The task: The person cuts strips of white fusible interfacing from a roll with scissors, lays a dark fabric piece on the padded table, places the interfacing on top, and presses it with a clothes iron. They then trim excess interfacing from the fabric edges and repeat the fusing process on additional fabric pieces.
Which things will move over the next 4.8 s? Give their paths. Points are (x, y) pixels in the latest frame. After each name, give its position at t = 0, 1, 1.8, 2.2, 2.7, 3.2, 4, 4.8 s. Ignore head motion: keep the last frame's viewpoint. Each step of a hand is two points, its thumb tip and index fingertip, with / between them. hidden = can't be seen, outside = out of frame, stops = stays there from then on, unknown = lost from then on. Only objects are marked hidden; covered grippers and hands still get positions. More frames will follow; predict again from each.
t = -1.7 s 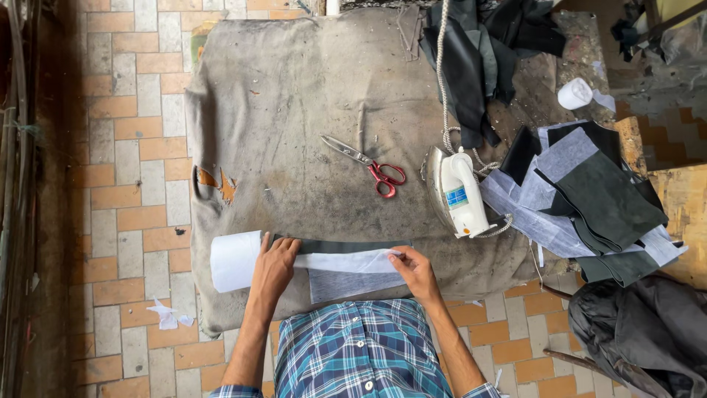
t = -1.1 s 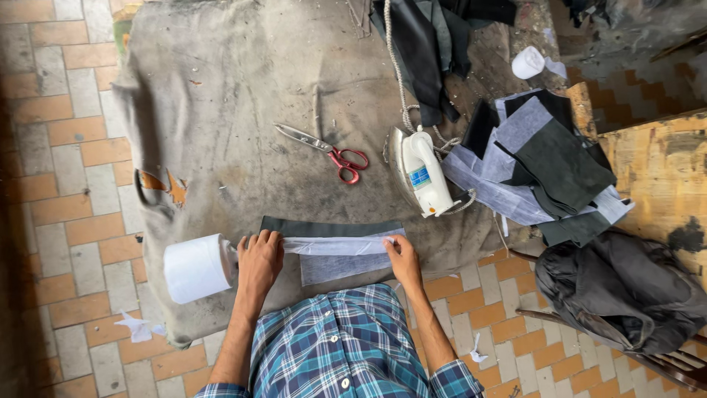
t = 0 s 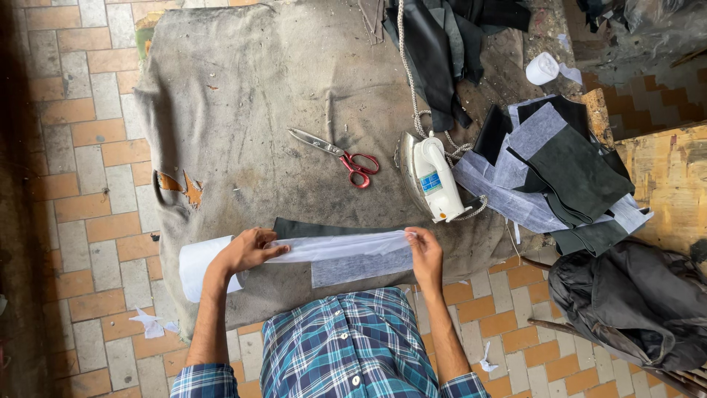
left hand: (288, 249)/(272, 253) (291, 233)/(278, 237) (287, 236)/(275, 230) (294, 235)/(283, 236) (278, 226)/(267, 221) (278, 244)/(267, 239) (282, 244)/(272, 244) (282, 260)/(282, 243)
right hand: (407, 234)/(407, 230) (397, 236)/(404, 234) (402, 234)/(411, 234) (408, 233)/(420, 234) (401, 239)/(411, 241) (402, 235)/(414, 235) (410, 239)/(421, 241) (407, 242)/(415, 246)

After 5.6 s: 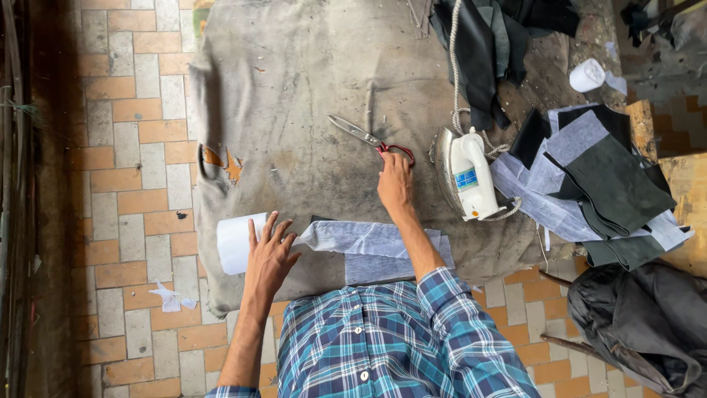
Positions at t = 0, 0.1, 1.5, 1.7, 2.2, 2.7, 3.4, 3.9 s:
red-handled scissors: (378, 144) (376, 146) (308, 280) (306, 278) (360, 224) (378, 162) stops
large white interfacing roll: (243, 243) (243, 243) (229, 239) (230, 240) (235, 242) (242, 240) stops
white interfacing strip: (368, 238) (368, 238) (368, 238) (368, 238) (368, 238) (368, 236) (382, 239) (382, 238)
left hand: (296, 254)/(293, 237) (290, 254)/(287, 237) (250, 250)/(259, 230) (253, 249)/(258, 233) (281, 256)/(269, 244) (321, 231)/(307, 227) (338, 237)/(335, 218) (348, 222)/(337, 222)
right hand: (377, 169)/(381, 148) (377, 167)/(382, 145) (299, 283)/(286, 308) (285, 284)/(285, 307) (334, 244)/(341, 254) (418, 234)/(430, 217) (449, 252)/(465, 242) (454, 244)/(465, 242)

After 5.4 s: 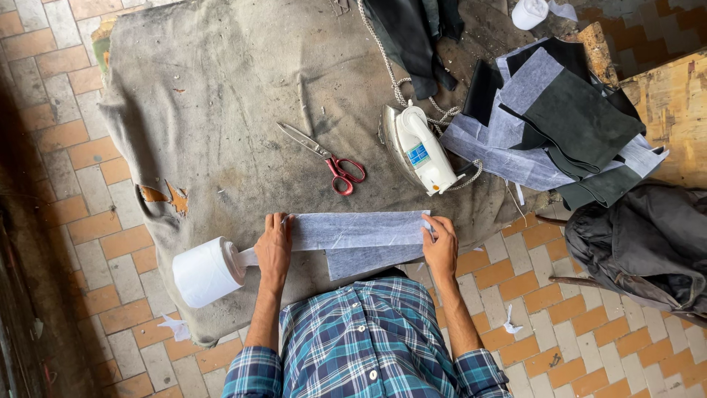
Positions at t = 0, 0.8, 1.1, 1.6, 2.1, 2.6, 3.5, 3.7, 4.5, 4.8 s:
white clothes iron: (420, 150) (420, 150) (420, 150) (420, 150) (420, 150) (430, 150) (415, 228) (443, 226) (408, 223) (352, 234)
left hand: (292, 216)/(283, 218) (289, 226)/(288, 215) (292, 254)/(289, 218) (289, 252)/(287, 216) (282, 245)/(281, 210) (286, 253)/(284, 219) (292, 259)/(292, 226) stops
right hand: (422, 229)/(423, 214) (421, 228)/(422, 213) (422, 228)/(422, 212) (421, 223)/(423, 211) (437, 187)/(444, 182) (400, 136)/(414, 144) (393, 252)/(403, 236) (428, 247)/(440, 235) (389, 252)/(406, 234) (341, 264)/(346, 244)

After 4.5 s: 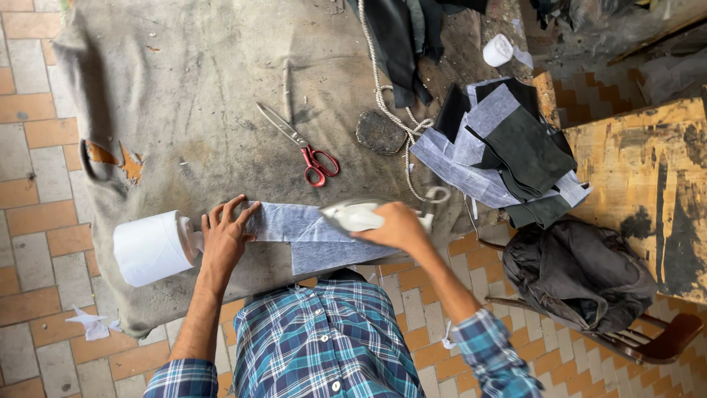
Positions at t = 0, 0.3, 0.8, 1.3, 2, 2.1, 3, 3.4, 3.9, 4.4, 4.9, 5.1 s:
white clothes iron: (370, 221) (315, 225) (377, 225) (391, 221) (393, 216) (393, 216) (425, 225) (353, 232) (341, 229) (336, 226) stops
left hand: (253, 238)/(259, 204) (252, 240)/(259, 205) (256, 235)/(261, 200) (253, 217)/(257, 189) (249, 200)/(253, 177) (249, 201)/(252, 178) (247, 224)/(248, 196) (246, 230)/(245, 202) (245, 224)/(241, 195) (241, 215)/(235, 189) (236, 212)/(230, 188) (239, 218)/(232, 194)
right hand: (354, 238)/(371, 223) (305, 244)/(311, 227) (372, 235)/(383, 225) (379, 227)/(394, 223) (360, 198)/(390, 198) (360, 199)/(389, 198) (425, 199)/(428, 218) (336, 212)/(362, 234) (306, 239)/(329, 230) (293, 227)/(309, 221) (289, 224)/(305, 219) (291, 228)/(312, 223)

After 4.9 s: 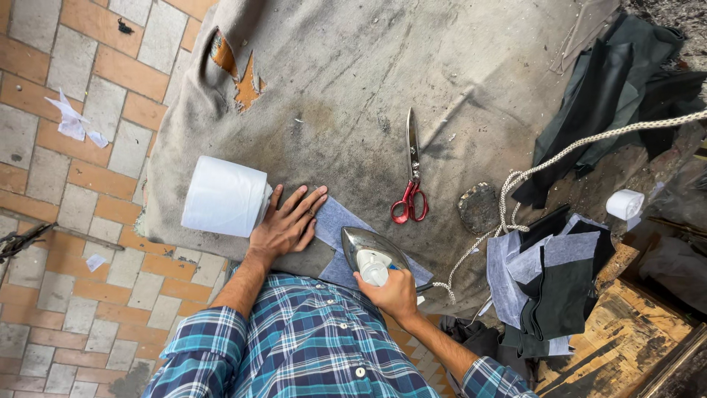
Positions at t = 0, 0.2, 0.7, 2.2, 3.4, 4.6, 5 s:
white clothes iron: (376, 261) (375, 270) (423, 333) (335, 245) (365, 327) (328, 276) (327, 284)
left hand: (314, 219)/(325, 194) (312, 226)/(321, 200) (308, 242)/(317, 215) (299, 238)/(302, 224) (274, 247)/(286, 235) (312, 213)/(319, 193) (312, 214)/(322, 195)
right hand: (356, 277)/(370, 277) (355, 279)/(372, 283) (422, 327)/(420, 323) (320, 254)/(334, 257) (376, 307)/(375, 322) (294, 269)/(316, 275) (298, 276)/(315, 273)

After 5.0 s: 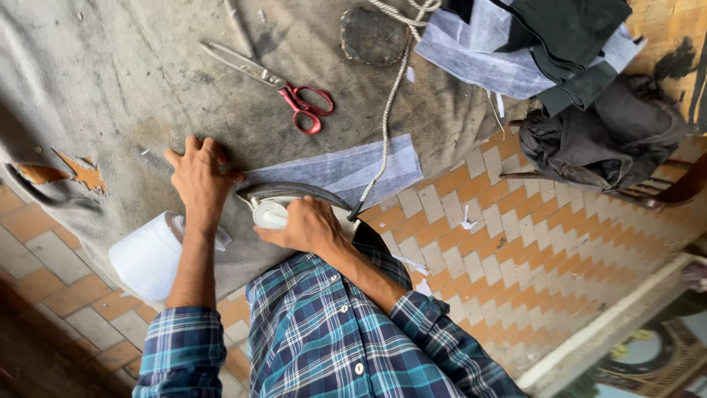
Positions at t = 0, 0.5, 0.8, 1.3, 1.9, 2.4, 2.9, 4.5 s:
white clothes iron: (296, 214) (369, 217) (398, 176) (396, 158) (401, 178) (411, 192) stops
left hand: (240, 180)/(221, 158) (252, 185)/(244, 159) (339, 207)/(332, 173) (335, 200)/(330, 167) (334, 208)/(330, 182) outside outside unknown
right hand: (259, 232)/(282, 217) (351, 241)/(363, 218) (383, 178)/(401, 177) (383, 169)/(408, 169) (390, 180)/(412, 169) outside outside outside

